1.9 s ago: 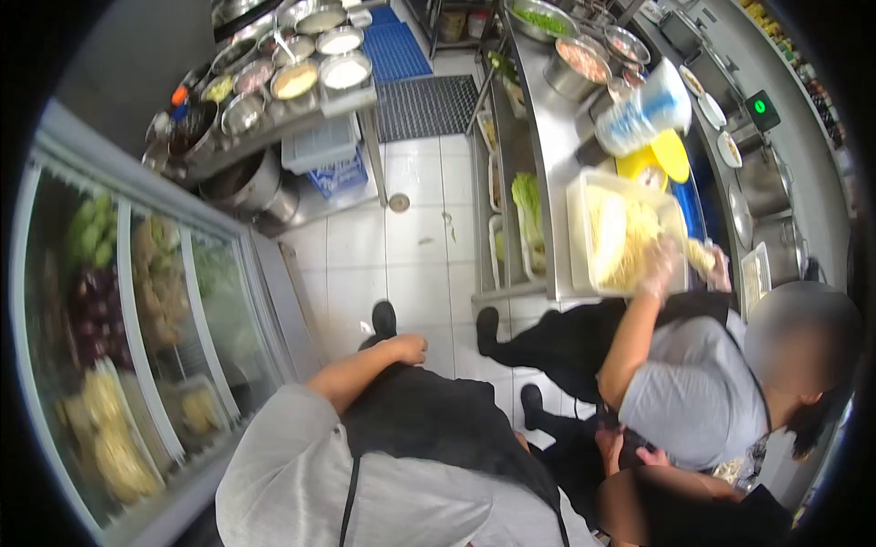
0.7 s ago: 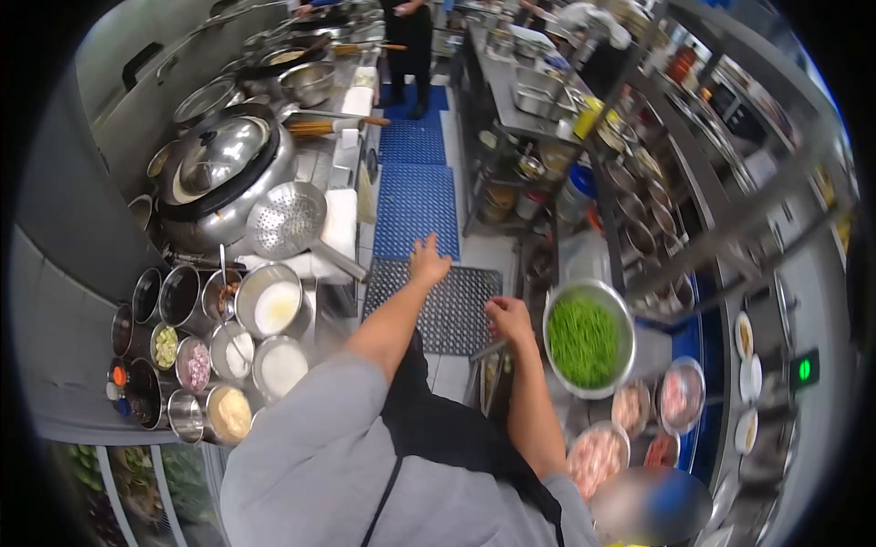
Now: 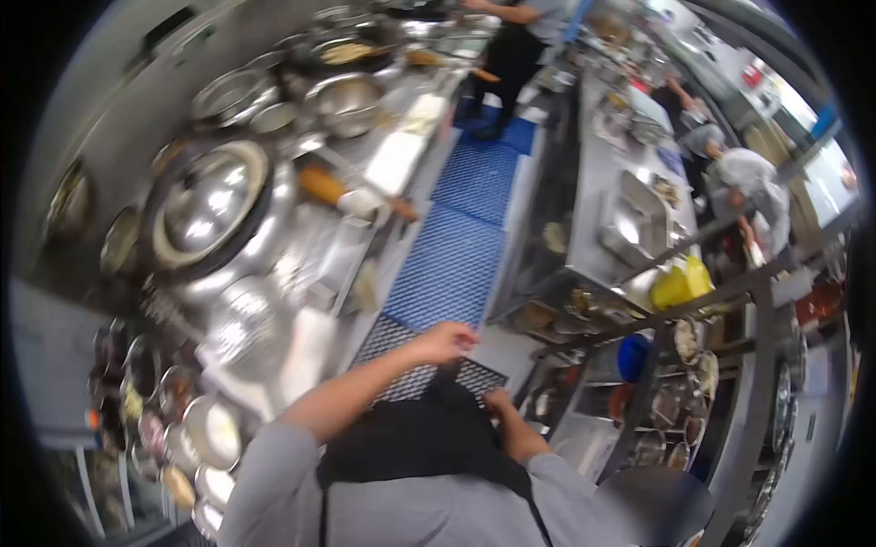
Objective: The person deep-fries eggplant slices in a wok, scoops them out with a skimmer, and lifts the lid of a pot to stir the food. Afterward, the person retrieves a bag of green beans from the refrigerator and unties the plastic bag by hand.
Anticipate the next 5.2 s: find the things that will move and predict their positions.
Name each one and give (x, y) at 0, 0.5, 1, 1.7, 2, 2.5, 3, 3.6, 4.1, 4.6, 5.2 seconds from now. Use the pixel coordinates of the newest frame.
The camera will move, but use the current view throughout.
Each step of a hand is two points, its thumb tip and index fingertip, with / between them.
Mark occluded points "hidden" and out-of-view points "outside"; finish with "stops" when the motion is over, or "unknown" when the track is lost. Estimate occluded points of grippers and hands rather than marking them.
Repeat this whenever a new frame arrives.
mesh skimmer with wooden handle: (350, 55) (350, 55) (350, 55) (352, 42) (354, 20) (362, 19) (364, 34) (419, 12) (429, 17) (397, 10) (343, 85)
golden fried food pieces: (346, 53) (346, 53) (346, 53) (349, 46) (350, 24) (355, 24) (358, 41) (415, 17) (421, 35) stops
left hand: (459, 353)/(478, 342) (455, 219)/(465, 202) (446, 134)/(447, 121) (445, 96)/(438, 93) (443, 90)/(437, 87) (445, 91)/(440, 88) (449, 91)/(445, 86) (451, 89)/(446, 87) (455, 92)/(450, 89) (457, 95)/(452, 91) (435, 120)/(432, 114)
right hand: (479, 396)/(483, 396) (475, 212)/(471, 221) (434, 65)/(427, 79) (386, 36)/(386, 38) (409, 23)/(409, 24) (421, 22)/(421, 23) (421, 33)/(421, 34) (461, 23)/(460, 23) (465, 37)/(465, 31) (459, 30)/(456, 31) (430, 87)/(422, 95)

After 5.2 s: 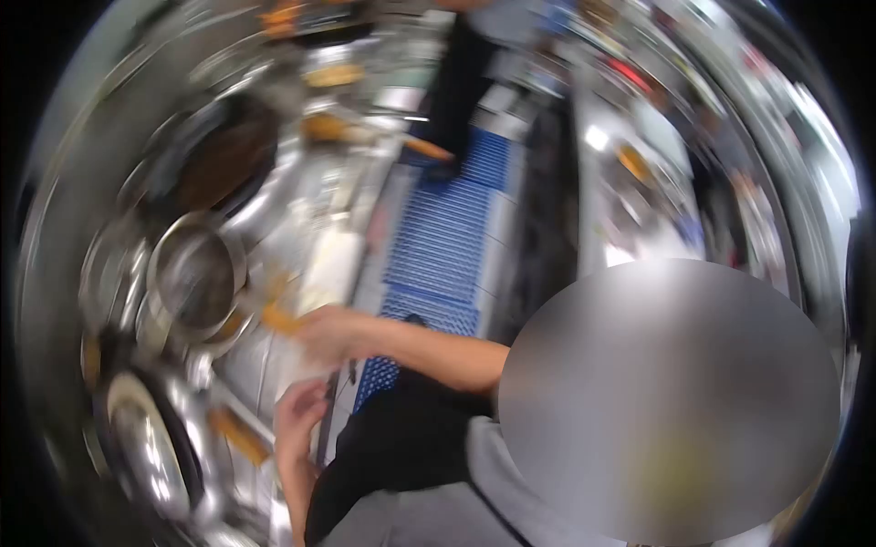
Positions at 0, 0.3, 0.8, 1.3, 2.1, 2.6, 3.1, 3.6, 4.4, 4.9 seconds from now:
mesh skimmer with wooden handle: (200, 278) (204, 281) (204, 281) (204, 281) (204, 281) (200, 285) (170, 219) (211, 135) (193, 124) (208, 119)
small shallow steel bowl: hidden (687, 323) (687, 323) (687, 308) (314, 287) (167, 342) (139, 250) (161, 114) (141, 351) (122, 204)
eggplant slices: hidden (688, 322) (688, 322) (692, 307) (335, 254) (185, 312) (157, 232) (205, 136) (213, 164) (219, 165)
left hand: (324, 407)/(319, 382) (339, 435)/(347, 408) (435, 417)/(449, 381) (492, 352)/(486, 325) (326, 323)/(322, 323) (179, 361)/(181, 370) (139, 267)/(139, 279) (164, 145)/(158, 139) (162, 379)/(169, 387) (128, 231)/(127, 241)
right hand: (302, 332)/(297, 335) (510, 280)/(498, 278) (670, 306)/(663, 306) (674, 316)/(674, 319) (399, 267)/(380, 248) (280, 351)/(278, 349) (247, 274)/(247, 270) (251, 163)/(252, 165) (255, 167)/(251, 155) (259, 178)/(259, 173)

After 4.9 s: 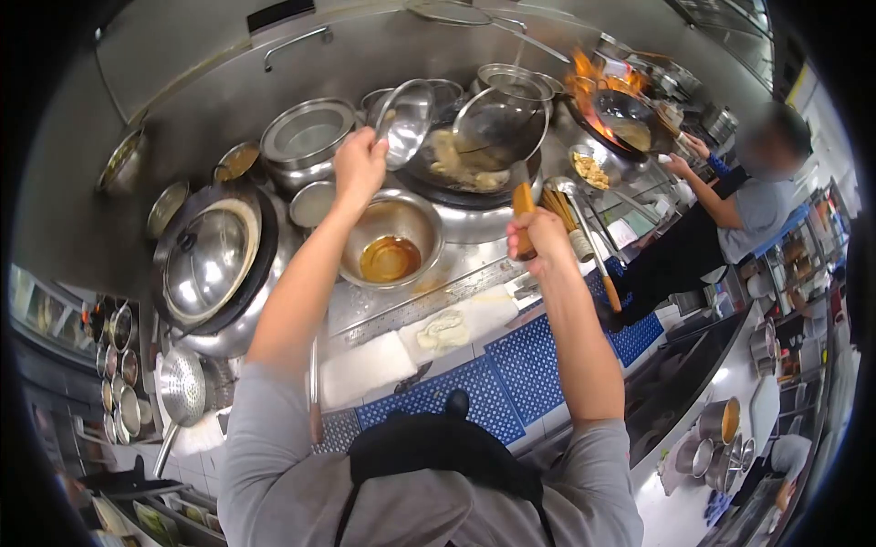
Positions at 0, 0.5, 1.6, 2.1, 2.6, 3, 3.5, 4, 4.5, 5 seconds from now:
mesh skimmer with wooden handle: (502, 131) (488, 147) (415, 184) (510, 133) (474, 161) (463, 149) stops
small shallow steel bowl: (405, 124) (465, 87) (311, 266) (319, 300) (374, 292) (638, 452) (654, 519) hidden hidden hidden
long steel ladle: (316, 369) (316, 369) (316, 369) (316, 369) (316, 369) (316, 369) (316, 369) (316, 369) (283, 350) (307, 340)
left hand: (384, 142)/(376, 147) (425, 108)/(423, 103) (283, 314)/(287, 313) (289, 347)/(292, 340) (353, 332)/(352, 328) (520, 426)/(529, 415) (483, 456)/(488, 446) (381, 485)/(387, 477) (186, 318)/(189, 306) (184, 245)/(190, 235)
right hand: (514, 219)/(516, 216) (520, 217)/(520, 215) (464, 305)/(461, 289) (494, 205)/(505, 184) (468, 265)/(467, 271) (638, 459)/(651, 454) (660, 536)/(668, 533) (542, 415)/(538, 414) (310, 424)/(318, 402) (346, 426)/(352, 424)

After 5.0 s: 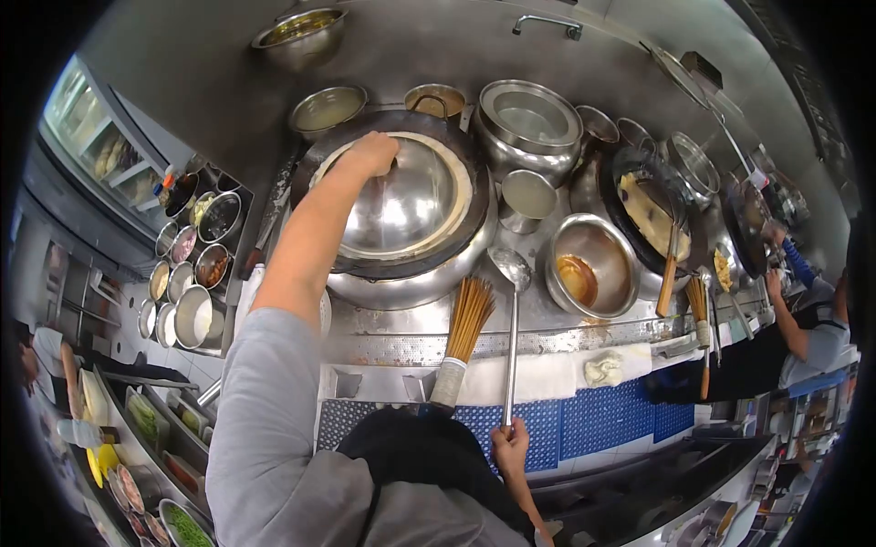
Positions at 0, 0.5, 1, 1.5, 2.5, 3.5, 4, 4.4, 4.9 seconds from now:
domed steel lid with black knob: (394, 191) (392, 141) (392, 96) (378, 106) (361, 72) (357, 84) (366, 99) (367, 101) (399, 194)
long steel ladle: (513, 339) (502, 345) (502, 348) (497, 351) (417, 270) (446, 237) (428, 295) (489, 288) (499, 328)
left hand: (379, 164)/(389, 157) (366, 125)/(373, 107) (348, 115)/(340, 94) (324, 121)/(314, 105) (302, 73)/(300, 75) (298, 80)/(296, 80) (307, 94)/(306, 95) (309, 94)/(308, 91) (390, 156)/(393, 147)
right hand: (495, 428)/(503, 428) (479, 432)/(486, 429) (466, 435)/(471, 434) (462, 442)/(465, 440) (438, 375)/(452, 347) (468, 334)/(484, 300) (471, 408)/(473, 382) (466, 396)/(472, 374) (465, 397)/(486, 385)

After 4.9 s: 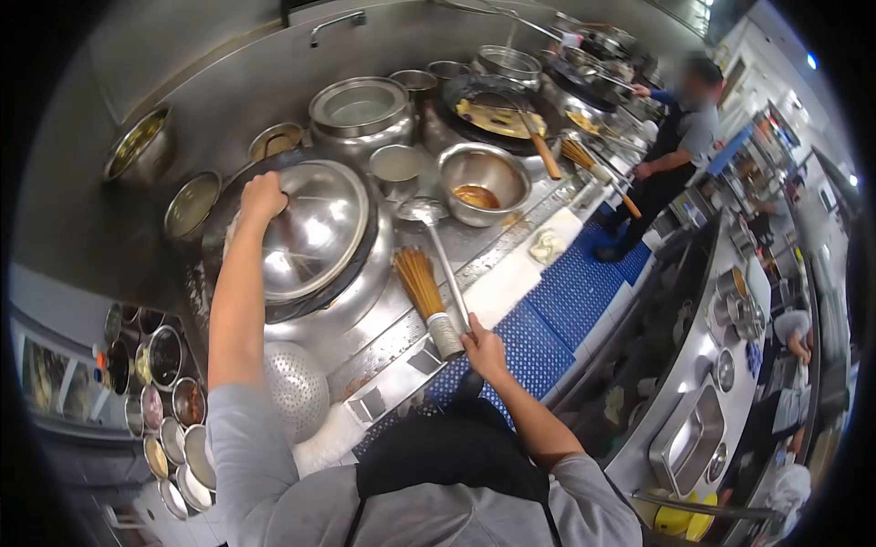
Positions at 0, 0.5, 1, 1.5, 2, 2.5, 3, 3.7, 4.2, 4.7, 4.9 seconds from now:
mesh skimmer with wooden handle: (508, 105) (508, 105) (508, 105) (508, 105) (508, 105) (508, 105) (508, 105) (512, 93) (535, 87) (491, 93) (495, 89)
crumpled white cloth: (546, 245) (546, 245) (546, 245) (546, 245) (546, 245) (546, 245) (546, 245) (542, 256) (518, 318) (514, 359) (498, 373)
left hand: (277, 195)/(274, 188) (328, 161)/(321, 125) (557, 228)/(541, 200) (580, 265)/(564, 244) (516, 288)/(506, 279) (352, 426)/(339, 420) (562, 255)/(554, 234) (550, 249)/(532, 241) (520, 300)/(507, 296) (523, 350)/(515, 352) (509, 364)/(501, 373)
right hand: (465, 336)/(472, 316) (547, 337)/(543, 349) (580, 229)/(576, 229) (577, 221)/(571, 220) (600, 254)/(599, 262) (608, 193)/(601, 197) (573, 169)/(574, 162) (569, 139)/(571, 121) (575, 126)/(572, 125) (572, 134)/(563, 128) (585, 143)/(574, 124)

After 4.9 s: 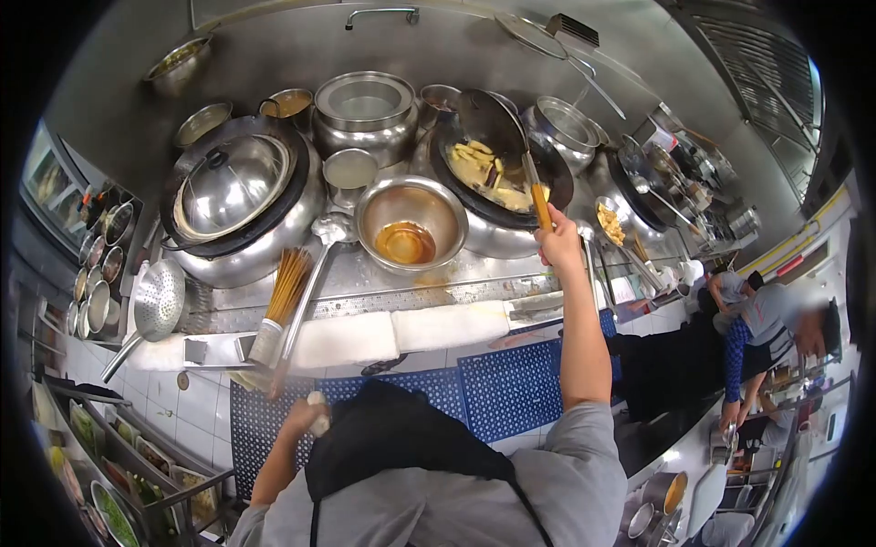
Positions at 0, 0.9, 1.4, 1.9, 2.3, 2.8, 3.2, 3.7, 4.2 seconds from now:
mesh skimmer with wooden handle: (494, 133) (565, 154) (504, 161) (496, 131) (510, 161) (557, 152) (499, 153) (496, 126) (532, 159)
eggplant slices: (486, 174) (500, 174) (485, 164) (493, 170) (493, 170) (493, 170) (481, 155) (477, 168) (477, 168)
crumpled white cloth: (318, 412) (299, 427) (297, 435) (296, 416) (300, 420) (302, 439) (301, 450) (297, 427) (288, 427)
left hand: (325, 411)/(320, 413) (306, 423)/(295, 422) (302, 432)/(292, 431) (301, 413)/(289, 408) (305, 413)/(296, 407) (309, 441)/(301, 437) (309, 449)/(297, 446) (304, 428)/(292, 425) (294, 422)/(284, 421)
right hand: (540, 235)/(543, 205) (564, 214)/(564, 208) (522, 213)/(522, 211) (516, 239)/(532, 209) (535, 255)/(544, 226) (554, 209)/(553, 203) (535, 206)/(530, 205) (518, 239)/(533, 205) (553, 247)/(558, 220)

